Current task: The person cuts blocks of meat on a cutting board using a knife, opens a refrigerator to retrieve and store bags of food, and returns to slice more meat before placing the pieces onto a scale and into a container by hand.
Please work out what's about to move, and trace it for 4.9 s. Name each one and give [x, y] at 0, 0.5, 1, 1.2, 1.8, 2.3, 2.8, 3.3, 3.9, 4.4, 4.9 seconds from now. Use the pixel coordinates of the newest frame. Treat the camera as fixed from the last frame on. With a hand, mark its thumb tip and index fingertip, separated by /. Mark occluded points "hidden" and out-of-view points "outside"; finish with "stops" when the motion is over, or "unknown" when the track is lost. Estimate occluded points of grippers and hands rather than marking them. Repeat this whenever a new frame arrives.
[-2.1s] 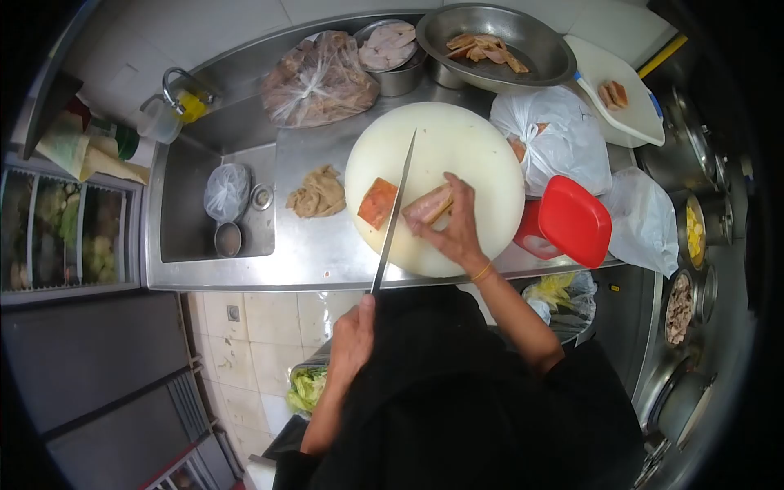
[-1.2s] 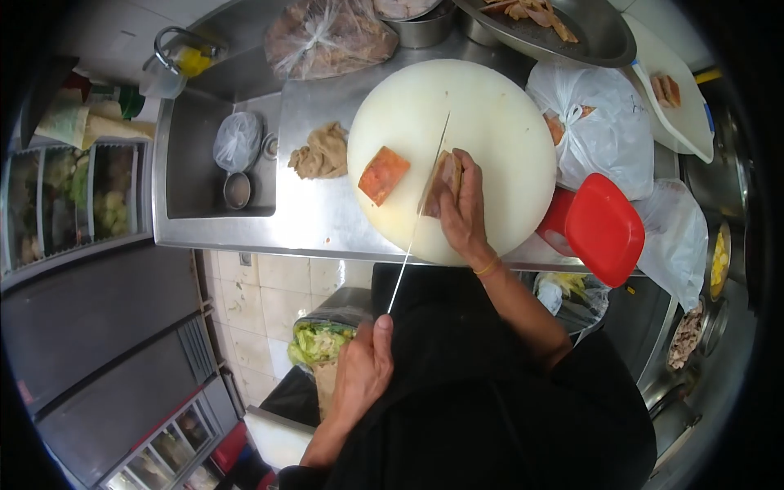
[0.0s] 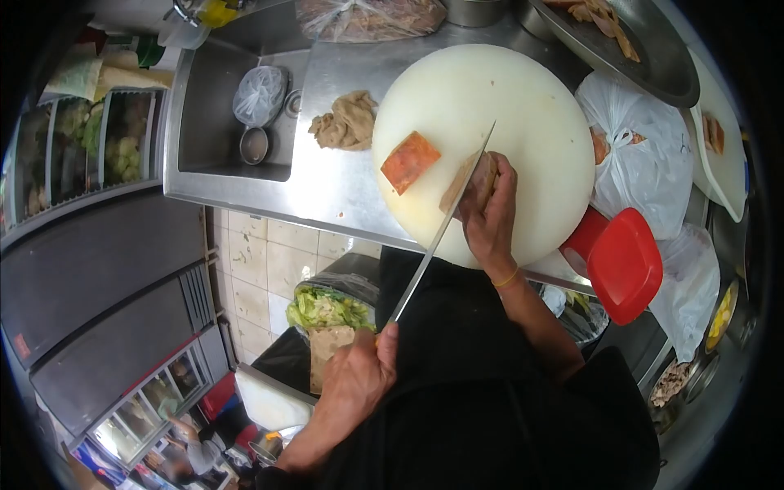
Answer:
long knife with yellow handle: [439, 236] [460, 192] [472, 163] [461, 187] [451, 202] [461, 177] [462, 173] [458, 179] [416, 246] [390, 246] [362, 231]
block of cured pork with orange rind: [473, 186] [472, 182] [462, 189] [459, 191] [464, 184] [462, 187] [457, 198] [470, 194] [464, 225] [464, 225] [467, 204]
thin pink slice of pork: hidden hidden hidden hidden hidden [448, 182] [448, 182] [448, 182] [437, 170] [550, 50] [577, 11]
left hand: [392, 328]/[371, 349] [416, 267]/[399, 294] [436, 229]/[418, 258] [428, 258]/[409, 277] [407, 271]/[391, 297] [422, 237]/[405, 271] [426, 232]/[411, 264] [425, 241]/[409, 269] [371, 311]/[363, 328] [344, 317]/[348, 338] [328, 301]/[337, 329]
right hand: [466, 184]/[492, 155] [467, 188]/[495, 156] [470, 187]/[492, 156] [472, 184]/[490, 156] [472, 188]/[492, 155] [470, 189]/[490, 156] [472, 188]/[491, 158] [472, 189]/[493, 158] [455, 166]/[447, 138] [569, 47]/[569, 34] [482, 219]/[471, 180]

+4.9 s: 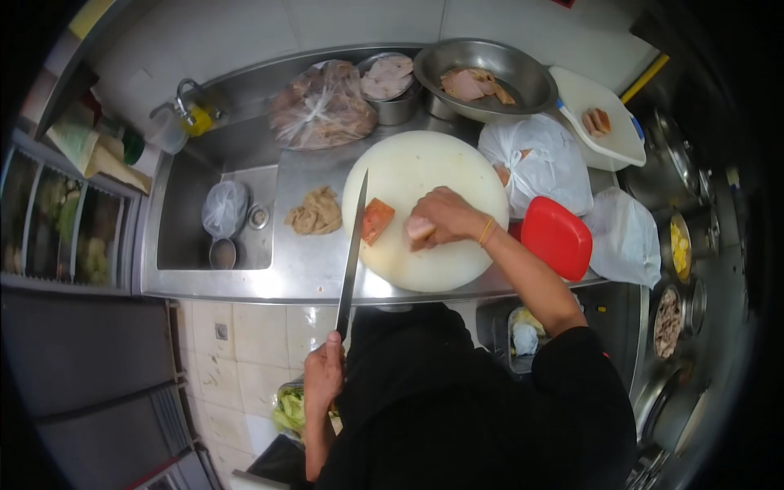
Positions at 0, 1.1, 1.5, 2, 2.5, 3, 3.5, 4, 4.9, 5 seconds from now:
long knife with yellow handle: [350, 269] [346, 252] [343, 264] [375, 267] [417, 228] [425, 228] [402, 268] [410, 249] [273, 246] [278, 237]
block of cured pork with orange rind: [421, 228] [553, 227] [550, 231] [556, 238] [581, 204] [603, 112] [581, 118] stops
block of cured pork with orange rind: [376, 220] [376, 220] [376, 220] [376, 220] [376, 220] [376, 220] [376, 220] [376, 220] [407, 190] [418, 188]
left hand: [332, 333]/[343, 366] [312, 306]/[313, 339] [305, 316]/[305, 347] [337, 314]/[330, 341] [383, 282]/[380, 314] [438, 295]/[442, 315] [453, 344]/[425, 338] [444, 309]/[460, 337] [277, 298]/[305, 322] [279, 294]/[307, 319]
right hand: [434, 245]/[419, 221] [547, 246]/[559, 204] [548, 253]/[556, 205] [554, 253]/[568, 203] [572, 221]/[582, 188] [595, 116]/[602, 115] [576, 110]/[588, 106] [592, 38]/[599, 31] [402, 194]/[395, 176] [415, 191]/[406, 170]

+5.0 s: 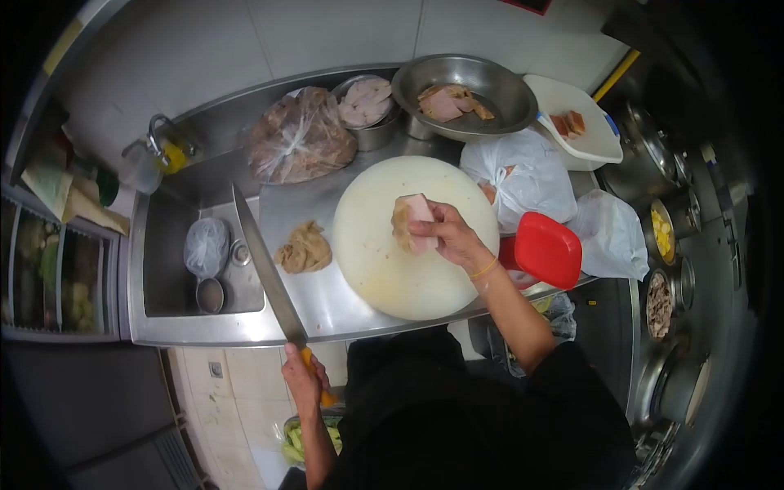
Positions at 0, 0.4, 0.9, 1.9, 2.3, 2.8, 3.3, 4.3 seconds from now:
long knife with yellow handle: [273, 284] [348, 262] [403, 229] [393, 235] [387, 236] [391, 231] [392, 234] [418, 231]
block of cured pork with orange rind: [414, 223] [512, 218] [615, 160] [579, 117] [578, 116] [579, 115] [580, 116] [607, 125]
left hand: [284, 343]/[314, 363] [343, 313]/[359, 342] [405, 279]/[408, 310] [411, 275]/[408, 305] [404, 281]/[400, 312] [410, 278]/[405, 309] [410, 279]/[406, 309] [418, 273]/[404, 308]
right hand: [413, 229]/[399, 204] [539, 236]/[490, 189] [617, 156]/[613, 149] [574, 110]/[583, 114] [572, 111]/[582, 114] [575, 120]/[593, 108] [576, 130]/[598, 115] [601, 261]/[607, 239]

